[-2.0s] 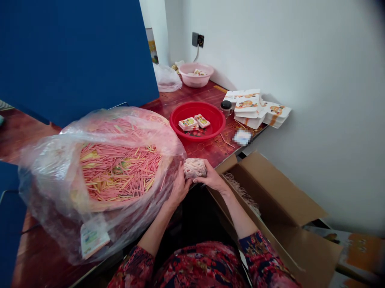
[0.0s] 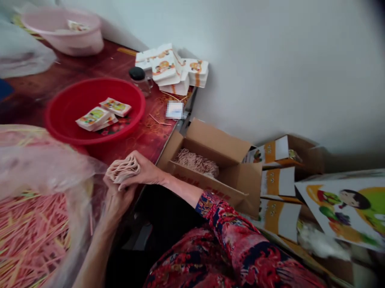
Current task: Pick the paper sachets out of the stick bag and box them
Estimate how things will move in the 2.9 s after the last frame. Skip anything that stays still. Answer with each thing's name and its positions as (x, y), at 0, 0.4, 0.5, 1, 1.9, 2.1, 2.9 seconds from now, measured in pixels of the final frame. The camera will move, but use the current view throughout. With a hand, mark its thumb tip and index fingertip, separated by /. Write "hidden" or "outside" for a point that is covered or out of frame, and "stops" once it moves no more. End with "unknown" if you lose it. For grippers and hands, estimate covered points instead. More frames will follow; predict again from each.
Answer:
bundle of pinkish paper sachets: (123, 170) (175, 143) (187, 140) (212, 150) (214, 177) stops
right hand: (117, 190)/(125, 164) (178, 157)/(174, 132) (193, 154)/(184, 131) (215, 156)/(211, 150) (217, 177)/(212, 177) (216, 179)/(210, 179) (215, 176)/(211, 176)

